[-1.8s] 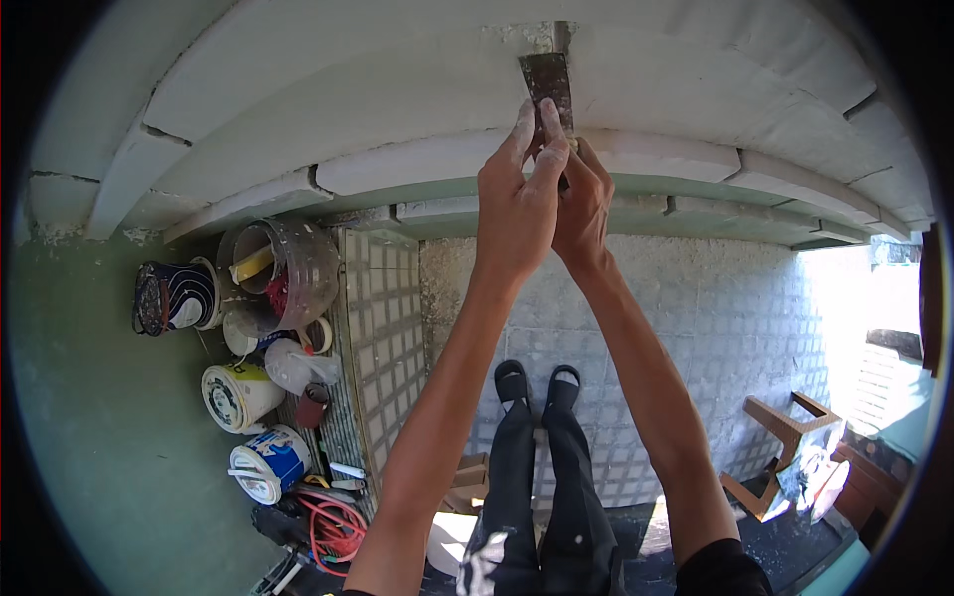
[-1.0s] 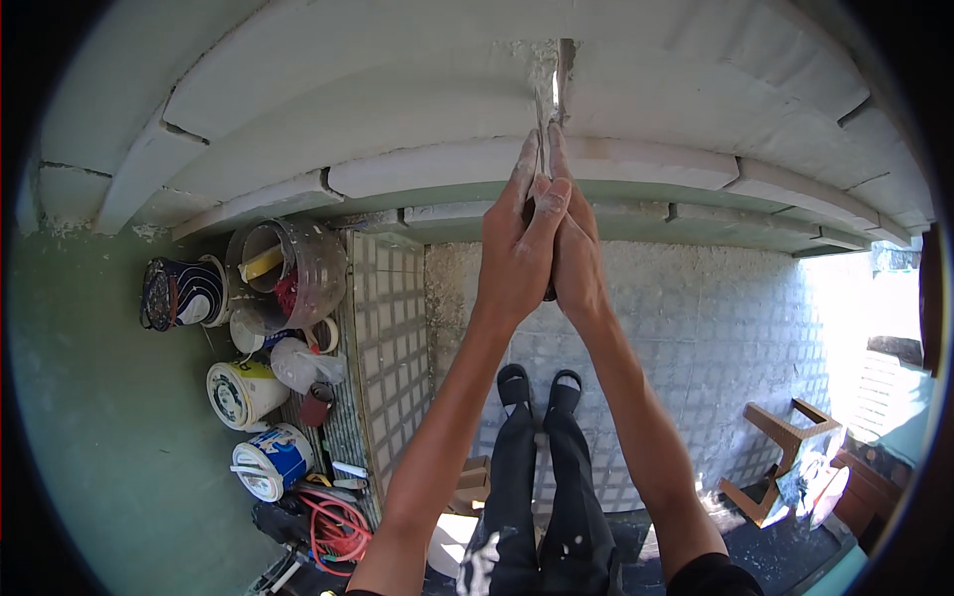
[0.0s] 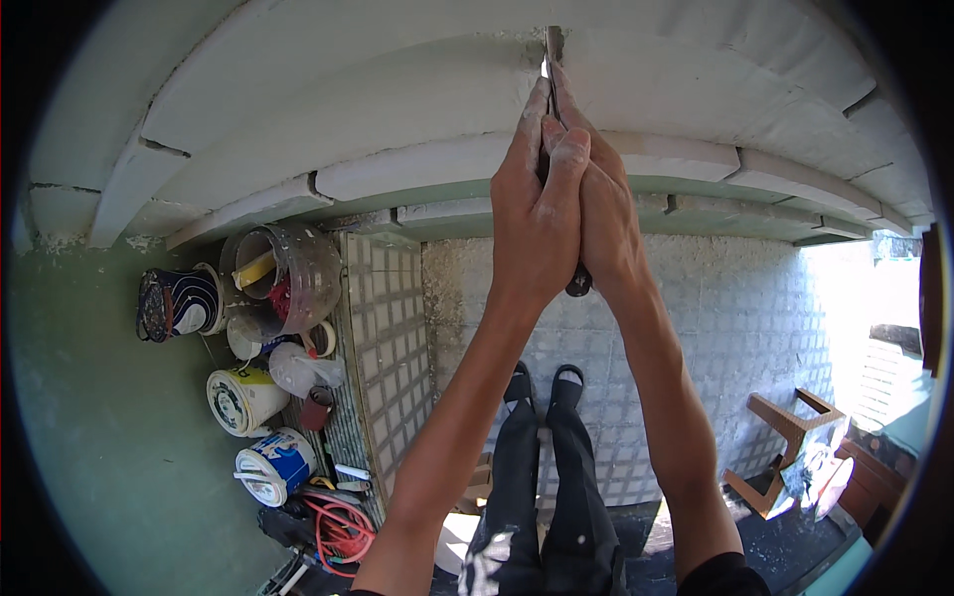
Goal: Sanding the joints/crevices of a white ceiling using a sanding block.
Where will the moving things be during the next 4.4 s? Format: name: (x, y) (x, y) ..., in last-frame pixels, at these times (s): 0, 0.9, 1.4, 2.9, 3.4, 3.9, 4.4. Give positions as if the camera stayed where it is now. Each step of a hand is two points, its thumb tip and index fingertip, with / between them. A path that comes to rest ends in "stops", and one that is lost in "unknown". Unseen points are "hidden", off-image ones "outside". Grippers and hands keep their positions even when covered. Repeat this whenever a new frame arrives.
metal putty knife with dark handle: (552, 137) (558, 142) (553, 92) (548, 127) (554, 151) (561, 192) (485, 158)
left hand: (580, 132)/(538, 84) (578, 136)/(556, 95) (567, 90)/(575, 89) (556, 136)/(555, 111) (575, 143)/(551, 107) (564, 192)/(529, 158) (460, 183)/(459, 142)
right hand: (569, 135)/(558, 85) (572, 137)/(542, 114) (563, 103)/(527, 102) (554, 127)/(543, 86) (569, 115)/(531, 104) (572, 220)/(549, 172) (471, 191)/(503, 120)

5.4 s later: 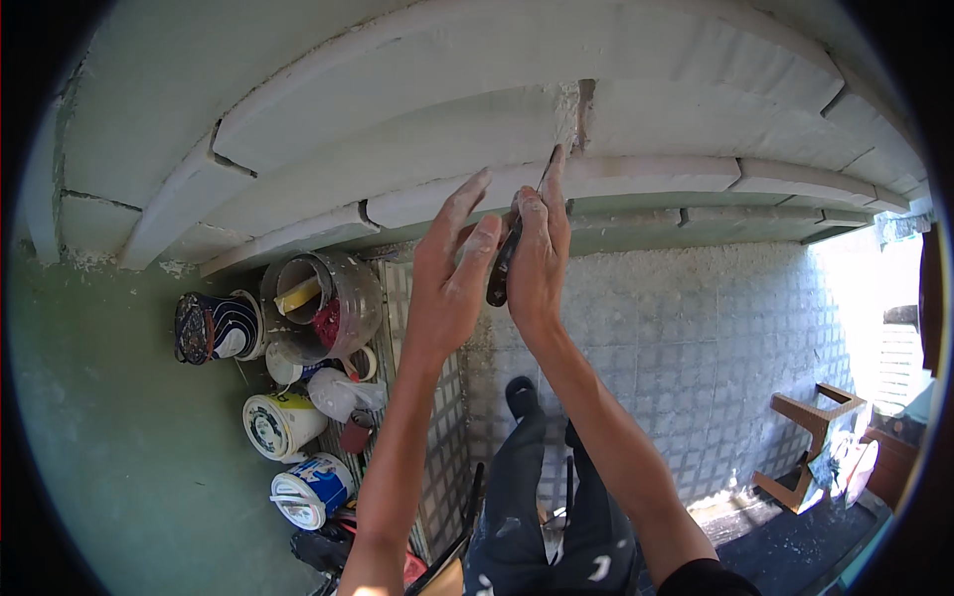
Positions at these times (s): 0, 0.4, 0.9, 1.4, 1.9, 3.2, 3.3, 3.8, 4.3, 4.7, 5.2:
metal putty knife with dark handle: (523, 209) (520, 169) (493, 159) (490, 151) (493, 155) (491, 167) (491, 161) (480, 158) (485, 154) (497, 156) (490, 179)
left hand: (485, 220)/(474, 176) (516, 184)/(512, 143) (472, 158)/(506, 138) (462, 149)/(495, 138) (465, 149)/(494, 144) (474, 161)/(496, 150) (470, 158)/(492, 147) (451, 155)/(477, 144) (470, 148)/(491, 142) (468, 154)/(491, 146) (471, 175)/(494, 165)
right hand: (527, 193)/(557, 156) (516, 170)/(559, 135) (475, 157)/(540, 118) (465, 141)/(537, 113) (472, 149)/(539, 122) (473, 159)/(549, 119) (472, 156)/(540, 121) (453, 159)/(520, 122) (470, 148)/(537, 119) (474, 150)/(543, 123) (471, 177)/(536, 143)

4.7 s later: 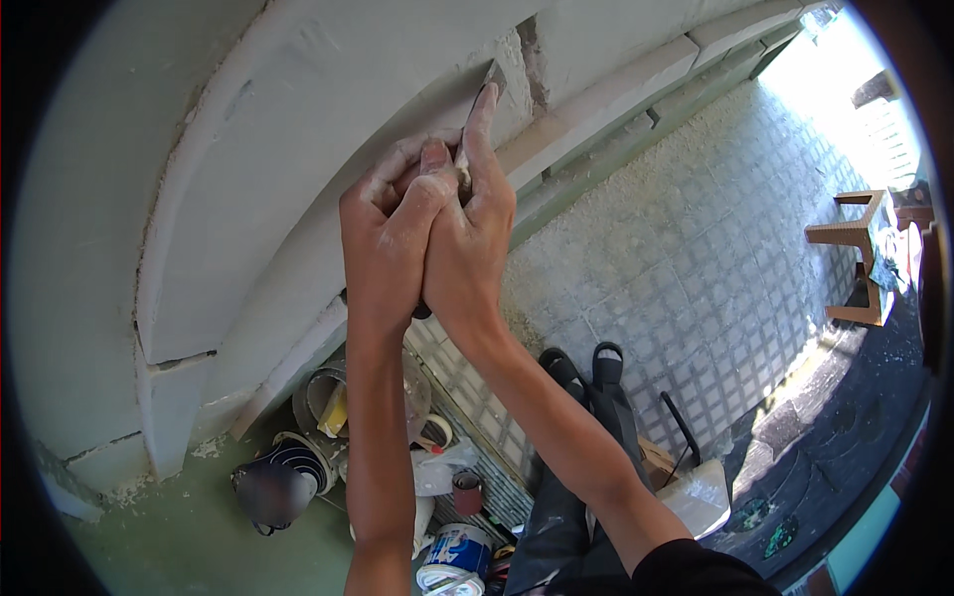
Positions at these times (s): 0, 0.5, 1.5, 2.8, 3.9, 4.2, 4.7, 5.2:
metal putty knife with dark handle: (462, 164) (465, 193) (485, 182) (498, 188) (585, 263) (626, 223) (611, 120) (612, 103)
left hand: (430, 183)/(448, 157) (444, 203)/(461, 175) (467, 187)/(478, 163) (502, 205)/(495, 177) (559, 240)/(572, 249) (586, 198)/(587, 188) (630, 114)/(566, 112) (632, 96)/(562, 104)
right hand: (432, 173)/(490, 98) (444, 204)/(492, 125) (459, 191)/(504, 116) (496, 174)/(524, 133) (591, 308)/(588, 229) (647, 277)/(633, 205) (645, 148)/(611, 112) (649, 119)/(625, 110)

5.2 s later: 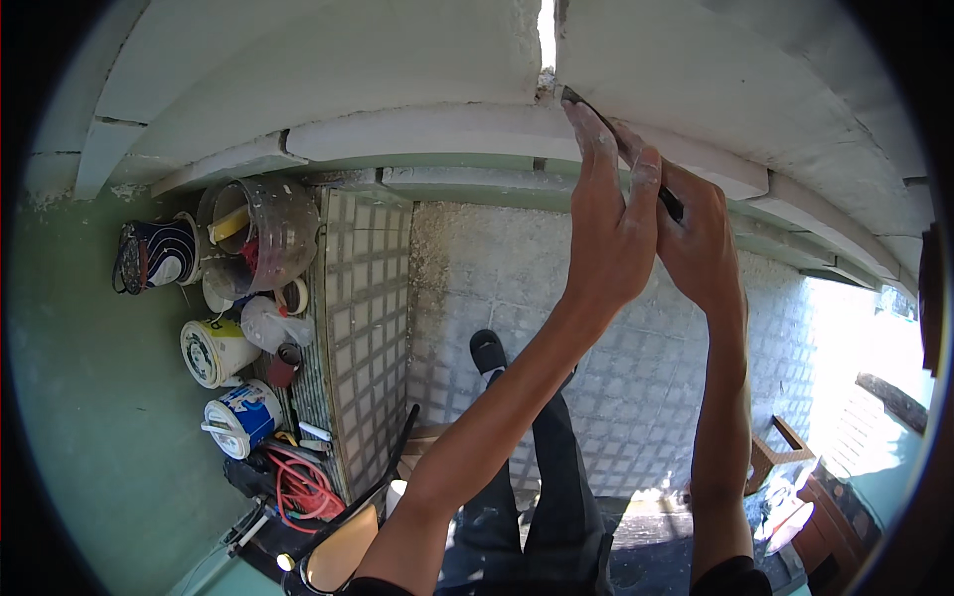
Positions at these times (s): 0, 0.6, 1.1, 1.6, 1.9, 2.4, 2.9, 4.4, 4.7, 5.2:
metal putty knife with dark handle: (623, 149) (618, 148) (636, 146) (625, 159) (615, 160) (570, 162) (568, 164) (335, 407) (309, 415) (310, 402)
left hand: (643, 156)/(580, 113) (634, 134)/(601, 107) (664, 150)/(580, 103) (671, 168)/(584, 121) (652, 163)/(566, 117) (615, 190)/(548, 121) (618, 200)/(560, 124) (350, 421)/(357, 409) (313, 425)/(317, 419) (331, 421)/(327, 424)
right hand: (645, 193)/(632, 165) (644, 179)/(635, 167) (664, 177)/(656, 167) (656, 203)/(655, 201) (626, 204)/(620, 189) (560, 225)/(577, 170) (557, 226)/(564, 205) (357, 414)/(339, 389) (321, 409)/(316, 394) (323, 401)/(318, 393)

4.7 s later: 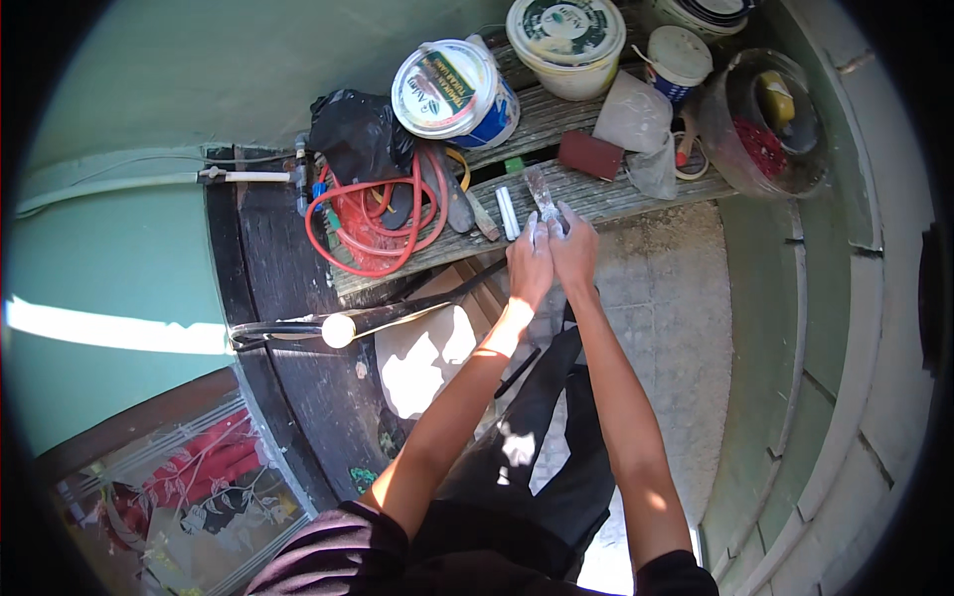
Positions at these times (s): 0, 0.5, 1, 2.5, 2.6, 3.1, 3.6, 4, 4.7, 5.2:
metal putty knife with dark handle: (550, 213) (546, 194) (560, 208) stops
white sanding block: (507, 213) (518, 206) (707, 312) (867, 485) (872, 482) (872, 474) (868, 467) (872, 466) (866, 474) (870, 484)
left hand: (546, 228)/(542, 221) (522, 221)/(510, 215) (687, 316)/(683, 312) (853, 487)/(874, 465) (856, 486)/(876, 462) (865, 475)/(866, 455) (860, 467)/(866, 446) (860, 466)/(866, 445) (854, 471)/(867, 449) (859, 476)/(873, 457)
right hand: (561, 223)/(570, 206) (555, 211)/(558, 197) (690, 320)/(691, 313) (865, 481)/(876, 462) (864, 476)/(873, 458) (867, 456)/(869, 455) (862, 454)/(864, 452) (859, 452)/(862, 448) (862, 461)/(865, 461) (866, 464)/(875, 474)

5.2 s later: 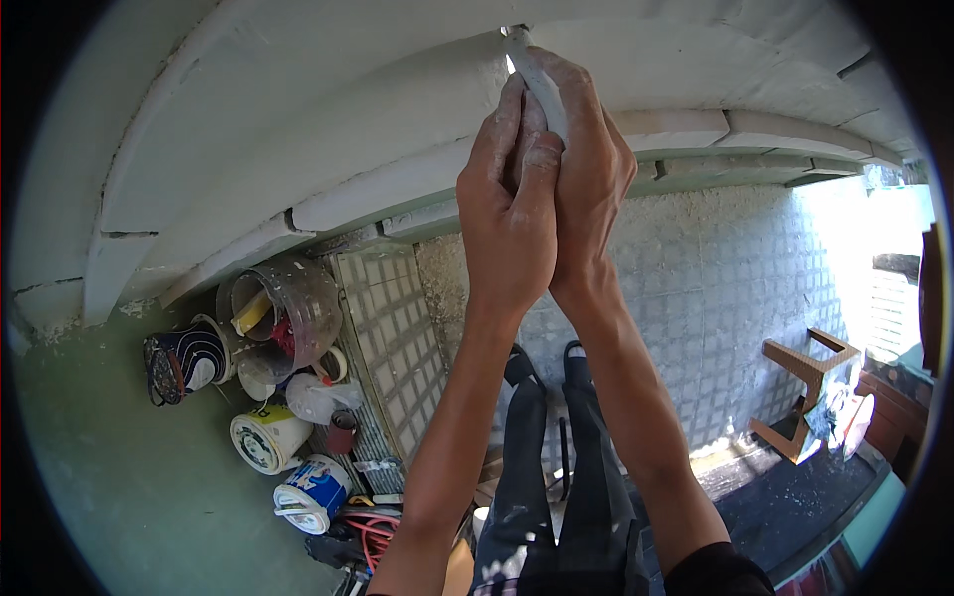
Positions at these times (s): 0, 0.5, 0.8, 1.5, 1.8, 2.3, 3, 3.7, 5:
white sanding block: (540, 86) (522, 81) (526, 75) (532, 80) (531, 63) (515, 58) (520, 109) (529, 84) (528, 105)
left hand: (540, 137)/(514, 87) (520, 126)/(528, 87) (517, 122)/(534, 100) (534, 114)/(520, 77) (537, 102)/(525, 68) (529, 97)/(523, 69) (533, 127)/(538, 107) (536, 143)/(515, 99) (520, 135)/(523, 136)
right hand: (522, 113)/(532, 66) (513, 130)/(540, 53) (521, 122)/(526, 53) (520, 103)/(523, 68) (525, 95)/(525, 59) (509, 91)/(512, 61) (520, 126)/(516, 96) (519, 134)/(529, 94) (518, 133)/(527, 114)

